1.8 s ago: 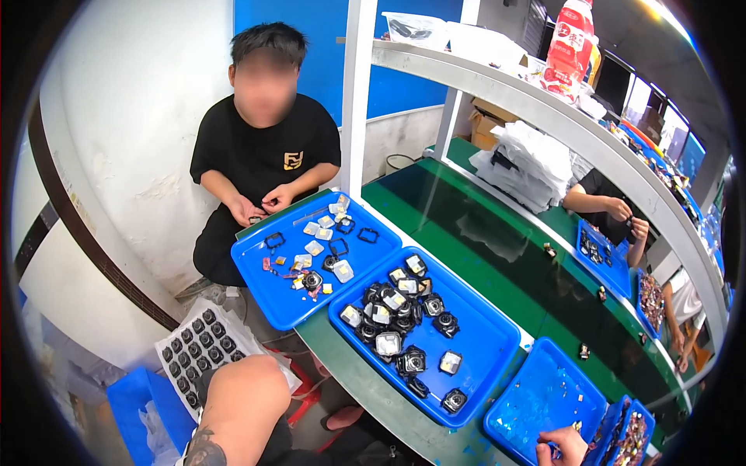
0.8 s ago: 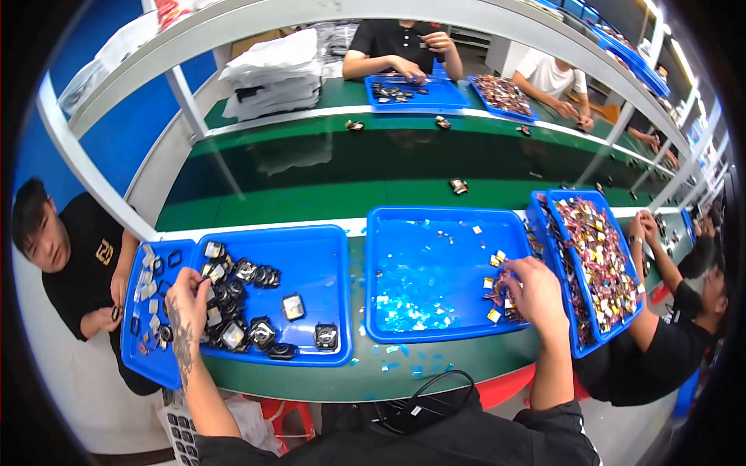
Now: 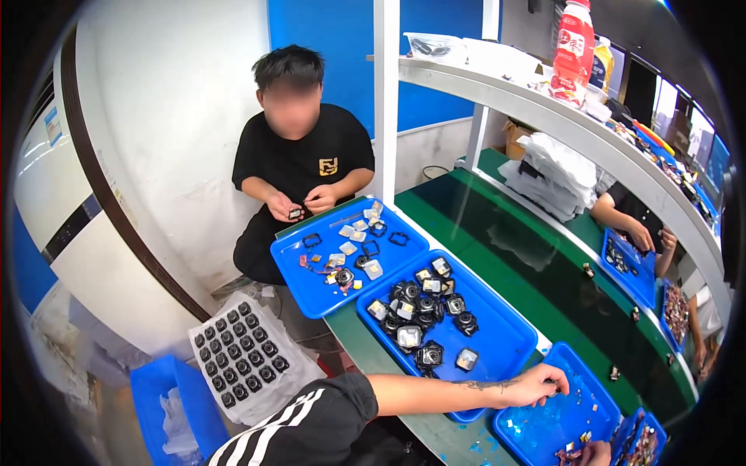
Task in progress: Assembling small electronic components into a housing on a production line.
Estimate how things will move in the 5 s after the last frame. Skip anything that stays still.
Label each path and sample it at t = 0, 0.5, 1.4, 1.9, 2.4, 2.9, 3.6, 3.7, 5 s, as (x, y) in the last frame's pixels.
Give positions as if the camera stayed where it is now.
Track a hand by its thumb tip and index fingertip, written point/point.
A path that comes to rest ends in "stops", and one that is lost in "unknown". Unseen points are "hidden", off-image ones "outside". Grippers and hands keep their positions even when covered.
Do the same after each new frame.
black watch housing: (550, 383) (551, 408) (538, 407) (537, 408) (533, 416) (522, 411) (548, 415) stops
left hand: (557, 390)/(564, 392) (544, 433)/(550, 424) (532, 430)/(537, 424) (531, 432)/(537, 427) (527, 428)/(537, 424) (535, 423)/(537, 416) (554, 410)/(559, 401) (556, 410)/(561, 401) (536, 419)/(555, 405)
right hand: (589, 449)/(593, 445) (554, 426)/(554, 428) (551, 418)/(544, 423) (550, 425)/(542, 428) (547, 421)/(539, 426) (547, 419)/(549, 411) (565, 430)/(560, 430) (568, 429)/(562, 430) (550, 420)/(551, 423)

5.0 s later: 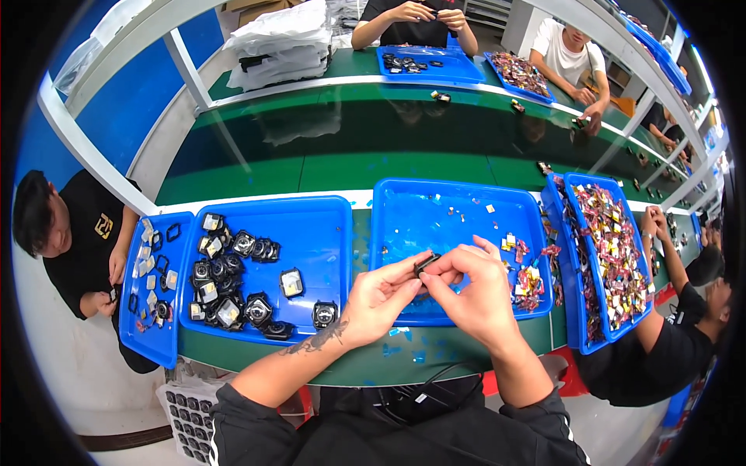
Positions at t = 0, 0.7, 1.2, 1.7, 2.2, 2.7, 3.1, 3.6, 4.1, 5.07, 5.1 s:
black watch housing: (427, 264) (423, 257) (361, 297) (364, 294) (409, 270) (403, 264) (405, 269) (378, 308) (423, 158) (382, 186) (382, 186)
black watch housing: (291, 283) (291, 283) (291, 283) (291, 283) (291, 283) (291, 283) (291, 283) (291, 283) (293, 282) (360, 237) (367, 235)
red circuit board with battery: (422, 287) (432, 285) (381, 331) (407, 306) (427, 286) (420, 269) (416, 271) (409, 300) (428, 150) (399, 177) (399, 177)
left hand: (418, 284)/(428, 252) (407, 272)/(410, 237) (432, 285)/(444, 268) (435, 277)/(437, 270) (420, 279)/(422, 271) (417, 280)/(428, 254) (425, 284)/(432, 251) (449, 275)/(452, 238) (299, 280)/(291, 254) (388, 239)/(381, 220) (393, 240)/(386, 220)
right hand: (431, 276)/(436, 278) (454, 282)/(461, 260) (457, 284)/(457, 279) (466, 272)/(466, 274) (440, 282)/(452, 257) (435, 278)/(451, 244) (439, 281)/(457, 245) (464, 272)/(472, 237) (427, 160)/(439, 143) (519, 253)/(519, 250) (524, 250)/(524, 249)

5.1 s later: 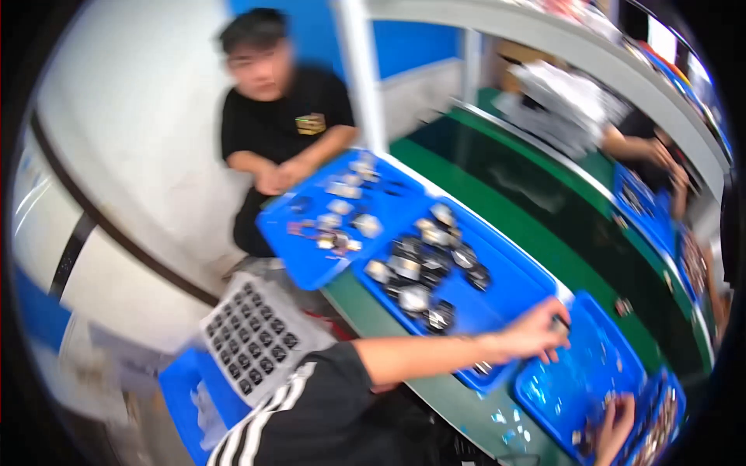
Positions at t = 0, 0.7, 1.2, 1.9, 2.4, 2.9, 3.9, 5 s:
black watch housing: (559, 325) (560, 370) (560, 358) (556, 362) (555, 369) (554, 353) (571, 357) (572, 349)
red circuit board with battery: hidden (566, 386) (554, 376) (566, 385) (570, 387) (568, 378) (543, 385) (554, 373)
left hand: (564, 339)/(566, 320) (547, 408)/(556, 386) (557, 391)/(551, 379) (554, 388)/(550, 384) (552, 392)/(550, 385) (557, 361)/(575, 341) (548, 371)/(567, 351) (545, 360)/(570, 359)
right hand: (611, 404)/(612, 403) (563, 392)/(578, 370) (570, 383)/(573, 375) (572, 385)/(573, 383) (585, 370)/(581, 373) (585, 373)/(581, 372) (561, 370)/(566, 366) (556, 383)/(562, 379)

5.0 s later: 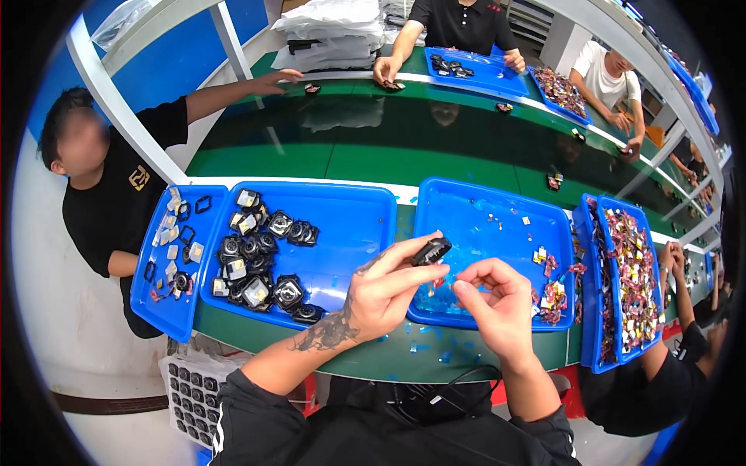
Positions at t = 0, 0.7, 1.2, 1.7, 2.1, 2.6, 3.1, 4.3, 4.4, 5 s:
black watch housing: (430, 252) (431, 261) (434, 282) (447, 274) (447, 278) (446, 272) (452, 254) (514, 177) stops
black watch housing: hidden hidden hidden hidden hidden hidden hidden (429, 243) (422, 244) (465, 264)
red circuit board with battery: (438, 282) (440, 290) (442, 300) (450, 293) (446, 294) (453, 289) (459, 262) (518, 176) stops
red circuit board with battery: hidden hidden hidden hidden hidden hidden hidden (542, 263) (541, 261) (487, 287)
left hand: (420, 274)/(444, 260) (417, 282)/(444, 266) (432, 301)/(437, 290) (443, 295)/(457, 268) (444, 292)/(456, 263) (448, 287)/(453, 247) (443, 273)/(448, 224) (435, 241)/(434, 233) (427, 240)/(428, 230) (475, 273)/(482, 260)
right hand: (453, 289)/(458, 281) (449, 288)/(446, 280) (461, 300)/(462, 289) (457, 287)/(474, 259) (460, 289)/(478, 241) (458, 283)/(474, 244) (466, 260)/(476, 229) (546, 266)/(552, 261) (549, 261)/(551, 249) (501, 273)/(504, 261)

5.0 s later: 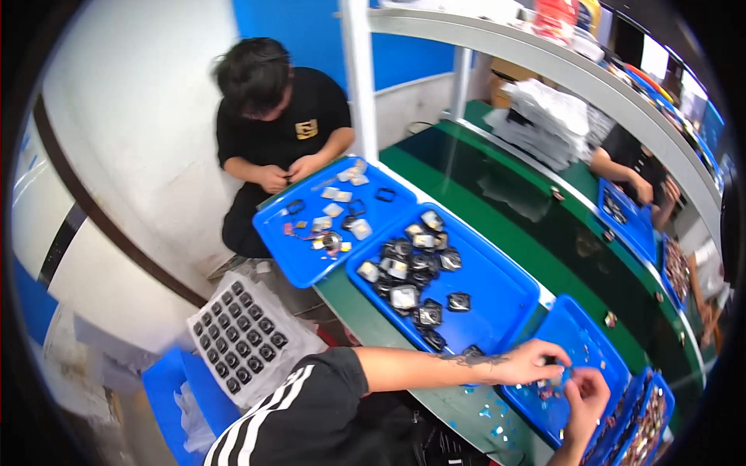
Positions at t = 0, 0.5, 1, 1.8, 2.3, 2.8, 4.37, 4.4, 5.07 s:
black watch housing: (550, 365) (538, 348) (538, 356) (556, 350) (545, 348) (560, 355) (564, 350) (562, 352) (546, 369)
red circuit board with battery: (552, 389) (548, 379) (551, 374) (542, 381) (536, 377) (549, 378) (553, 373) (550, 375) (541, 379)
left hand: (553, 374)/(562, 368) (539, 378)/(538, 370) (531, 381)/(538, 374) (555, 354)/(566, 342) (542, 352)/(548, 346) (541, 365)/(555, 351) (537, 361)/(557, 356) (533, 365)/(555, 367) (530, 384)/(540, 378)
right hand: (567, 384)/(575, 376) (555, 361)/(556, 356) (555, 363)/(548, 367) (552, 373)/(553, 370) (543, 372)/(545, 361) (551, 368)/(556, 366) (549, 380)/(557, 372) (551, 379)/(556, 374) (544, 384)/(553, 380)

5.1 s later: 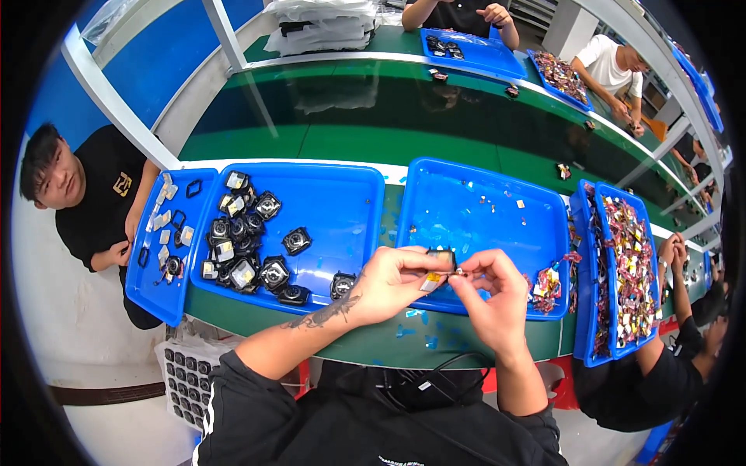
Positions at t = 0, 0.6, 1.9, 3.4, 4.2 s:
black watch housing: (439, 262) (448, 251) (516, 161) stops
black watch housing: (296, 241) (296, 241) (390, 201) (414, 252) (436, 240)
red circuit board with battery: (438, 278) (439, 266) (510, 156) stops
red circuit board with battery: hidden hidden (457, 269) (436, 278) (446, 256)
left hand: (439, 283)/(449, 268) (440, 272)/(446, 241) (377, 184)/(396, 176) (442, 263)/(442, 259) (434, 259)/(442, 230)
right hand: (455, 276)/(462, 267) (450, 266)/(473, 252) (489, 268)/(488, 259) (470, 256)/(470, 231) (446, 255)/(446, 245)

